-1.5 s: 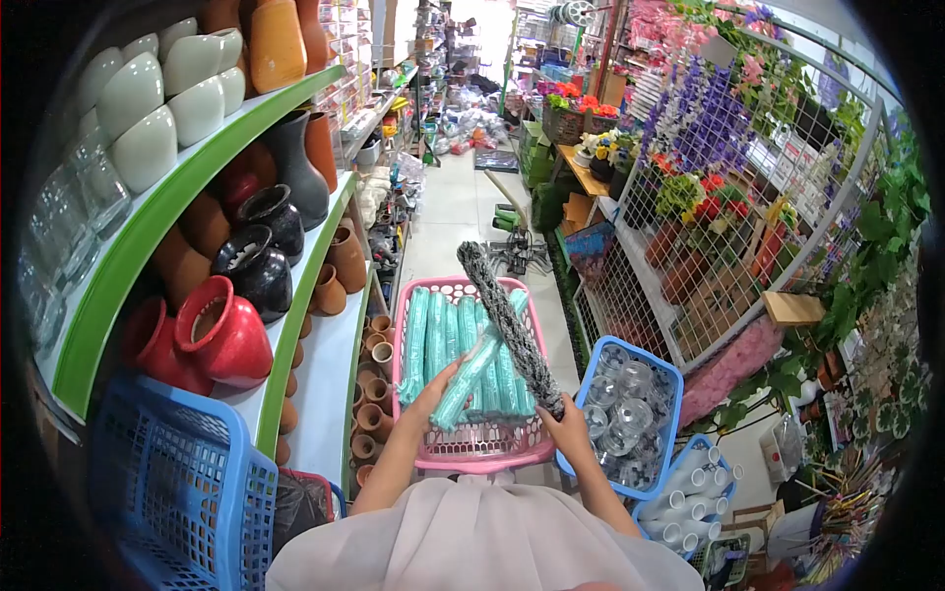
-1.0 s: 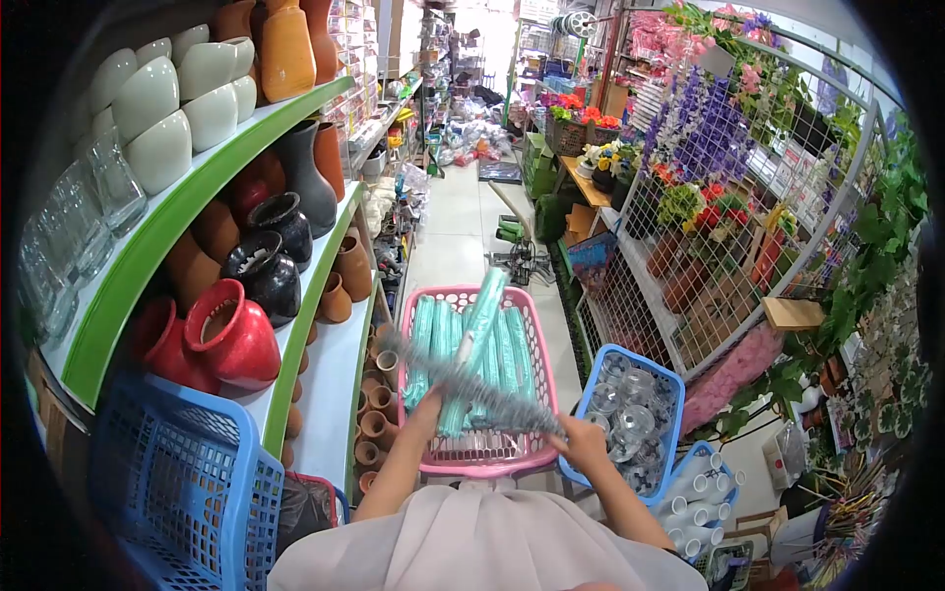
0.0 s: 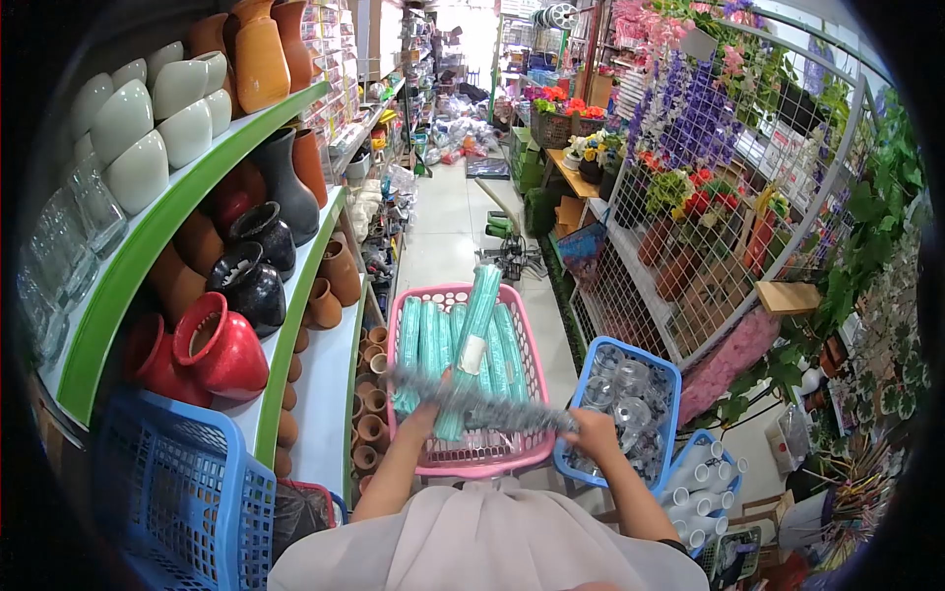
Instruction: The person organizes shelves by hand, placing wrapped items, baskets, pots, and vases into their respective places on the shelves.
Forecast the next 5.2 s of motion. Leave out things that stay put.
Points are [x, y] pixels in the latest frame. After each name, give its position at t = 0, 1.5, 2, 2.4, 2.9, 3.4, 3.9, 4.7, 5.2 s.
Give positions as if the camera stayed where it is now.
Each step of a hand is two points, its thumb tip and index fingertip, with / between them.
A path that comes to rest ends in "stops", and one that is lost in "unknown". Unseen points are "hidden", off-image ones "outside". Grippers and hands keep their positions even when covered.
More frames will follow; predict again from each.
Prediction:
gray fluffy duster: [487, 405] [493, 404] [487, 404] [472, 414] [478, 378] [498, 332] [482, 366] stops
wrapped teal bundle: [470, 352] [461, 370] [468, 387] [450, 381] [449, 377] [441, 352] [423, 364] [519, 475] outside
left hand: [444, 371]/[470, 378] [447, 399]/[459, 393] [442, 412]/[453, 396] [424, 408]/[420, 386] [441, 415]/[428, 385] [435, 391]/[418, 364] [418, 404]/[403, 381] [508, 535]/[484, 515] outside
right hand: [558, 431]/[569, 416] [565, 434]/[576, 421] [569, 431]/[580, 421] [546, 447]/[558, 431] [547, 424]/[557, 411] [536, 396]/[548, 397] [525, 404]/[530, 381] [521, 492]/[509, 477] outside

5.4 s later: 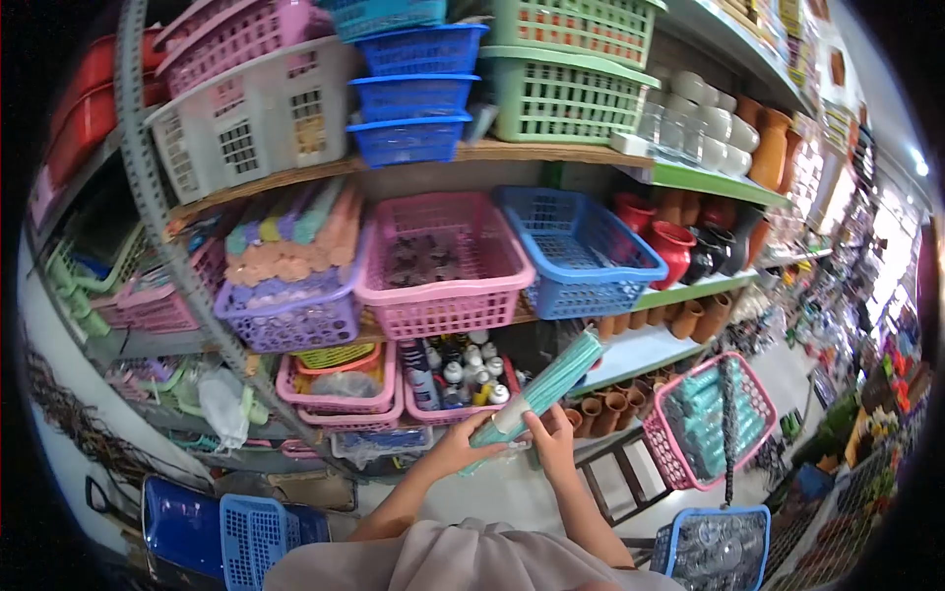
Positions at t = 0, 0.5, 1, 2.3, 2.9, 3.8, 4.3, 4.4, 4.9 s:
wrapped teal bundle: [533, 399] [403, 353] [358, 275] [329, 193] [329, 199] [316, 207] [316, 207] hidden hidden
left hand: [504, 448]/[497, 410] [354, 401]/[358, 370] [233, 290]/[236, 274] [259, 292]/[259, 283] [255, 292]/[255, 281] [428, 364]/[439, 356] [640, 455]/[651, 451] [652, 454]/[662, 452] [698, 394]/[699, 393]
right hand: [526, 413]/[529, 400] [348, 429]/[370, 384] [301, 326]/[323, 300] [280, 218]/[302, 182] [283, 216]/[303, 188] [529, 417]/[525, 408] [664, 490]/[660, 485] [675, 492]/[670, 487] [723, 461]/[730, 460]

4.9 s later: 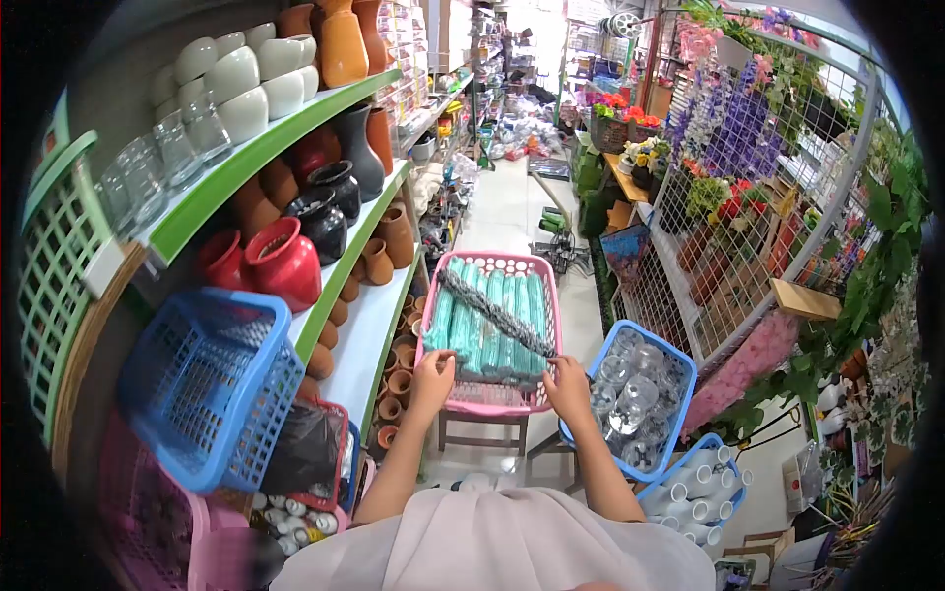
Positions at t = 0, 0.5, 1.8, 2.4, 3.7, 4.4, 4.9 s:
gray fluffy duster: [498, 316] [506, 314] [474, 339] [486, 337] [499, 370] [543, 313] [502, 375]
wrapped teal bundle: hidden [464, 308] [481, 298] [482, 312] [489, 311] [484, 317] [477, 316]
left hand: [451, 359]/[450, 353] [473, 328]/[456, 306] [467, 299]/[491, 307] [467, 307]/[488, 317] [475, 307]/[496, 322] [471, 306]/[495, 317] [465, 306]/[490, 319]
right hand: [545, 374]/[550, 363] [540, 367]/[553, 363] [541, 382]/[546, 368] [546, 382]/[558, 373] [575, 378]/[577, 373] [588, 376]/[593, 373] [577, 387]/[579, 382]

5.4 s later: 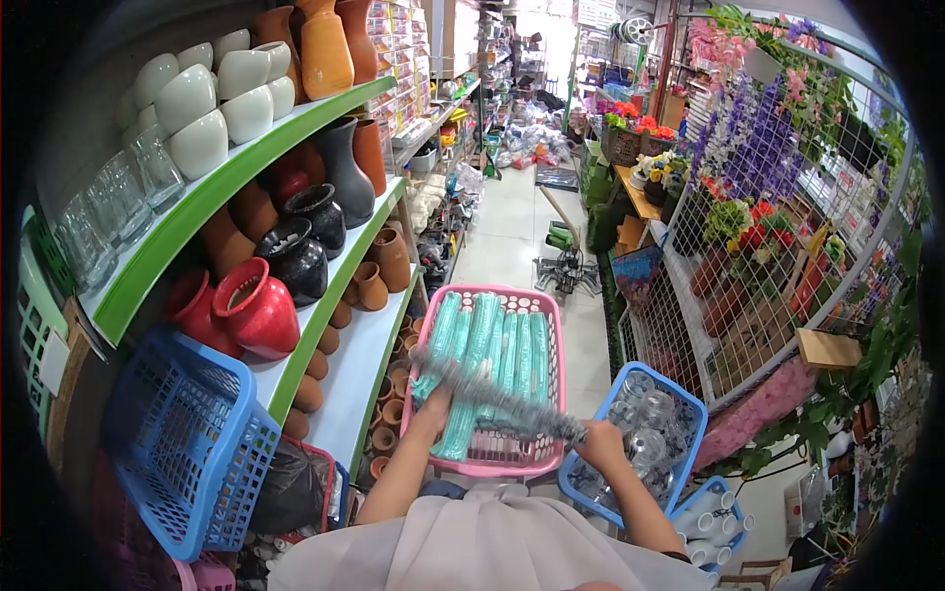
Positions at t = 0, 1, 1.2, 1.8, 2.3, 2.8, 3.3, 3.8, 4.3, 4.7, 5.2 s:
gray fluffy duster: [499, 397] [485, 438] [507, 382] [514, 367] [495, 420] [512, 357] [531, 327] [509, 360] [514, 372] stops
wrapped teal bundle: [470, 375] [462, 377] [460, 381] [458, 385] [454, 385] [450, 393] [437, 396] [410, 418] [367, 485] outside hidden
left hand: [455, 364]/[478, 376] [446, 356]/[479, 371] [444, 352]/[481, 365] [444, 357]/[470, 361] [441, 359]/[474, 368] [442, 377]/[462, 386] [427, 372]/[452, 381] [396, 397]/[419, 404] [352, 489]/[354, 462] outside unknown
right hand: [579, 435]/[584, 430] [572, 445]/[576, 434] [572, 438]/[576, 427] [569, 433]/[575, 424] [576, 438]/[576, 426] [571, 418]/[578, 412] [560, 392]/[574, 376] [514, 405]/[523, 397] [400, 554]/[392, 526] outside unknown

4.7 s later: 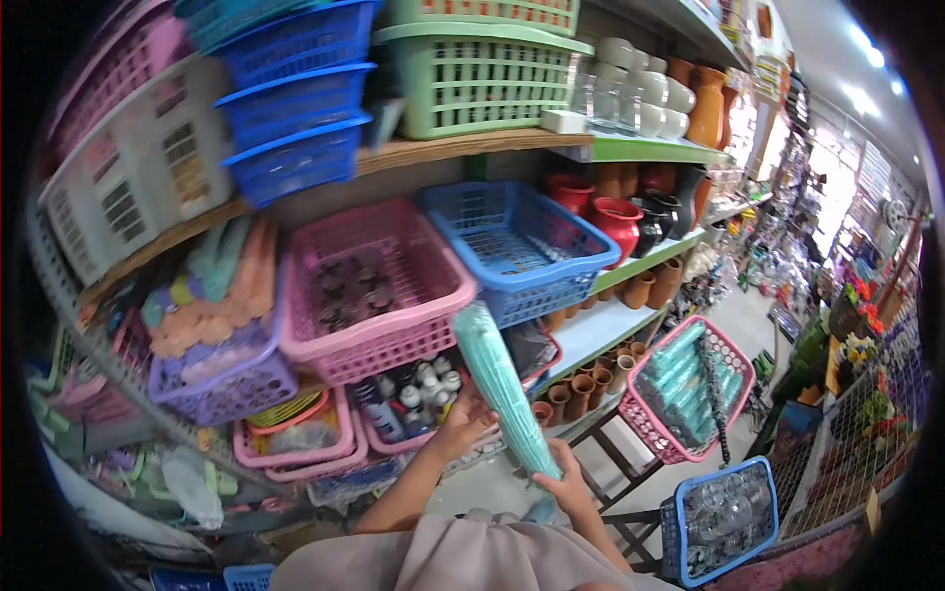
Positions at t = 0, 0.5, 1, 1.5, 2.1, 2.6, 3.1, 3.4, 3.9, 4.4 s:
wrapped teal bundle: [505, 392] [295, 451] [148, 377] [128, 300] [140, 292] [148, 287] [148, 287] [148, 287] hidden hidden
left hand: [496, 417]/[492, 374] [271, 461]/[263, 422] [185, 409]/[168, 388] [200, 397]/[180, 385] [198, 406]/[180, 384] [192, 408]/[180, 387] [273, 410]/[261, 388] [476, 464]/[486, 443] [660, 462]/[670, 454] [694, 394]/[697, 386]
right hand: [529, 477]/[541, 442] [406, 504]/[406, 468] [242, 426]/[190, 398] [149, 321]/[134, 304] [157, 299]/[154, 287] [165, 314]/[147, 299] [361, 445]/[351, 424] [543, 505]/[543, 487] [693, 483]/[695, 478] [715, 435]/[725, 428]

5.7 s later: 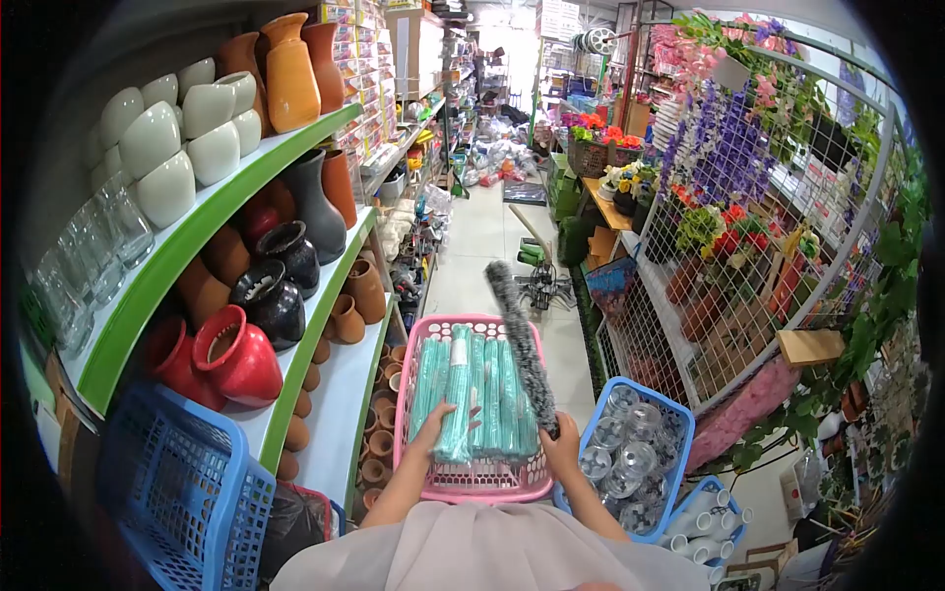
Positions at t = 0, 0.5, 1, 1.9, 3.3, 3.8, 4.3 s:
gray fluffy duster: [523, 349] [477, 428] [513, 427] [516, 482] [534, 425] [517, 451] [530, 419]
wrapped teal bundle: [458, 394] [467, 402] [484, 414] [485, 431] [488, 451] [492, 443] [485, 450]
left hand: [455, 408]/[463, 399] [447, 413]/[468, 416] [458, 421]/[487, 426] [459, 454]/[481, 452] [468, 469]/[491, 461] [472, 458]/[496, 463] [462, 463]/[475, 446]
right hand: [545, 429]/[553, 415] [539, 470]/[550, 453] [571, 470]/[580, 457] [589, 501]/[595, 482] [591, 478]/[595, 466] [588, 485]/[591, 469] [590, 469]/[598, 461]

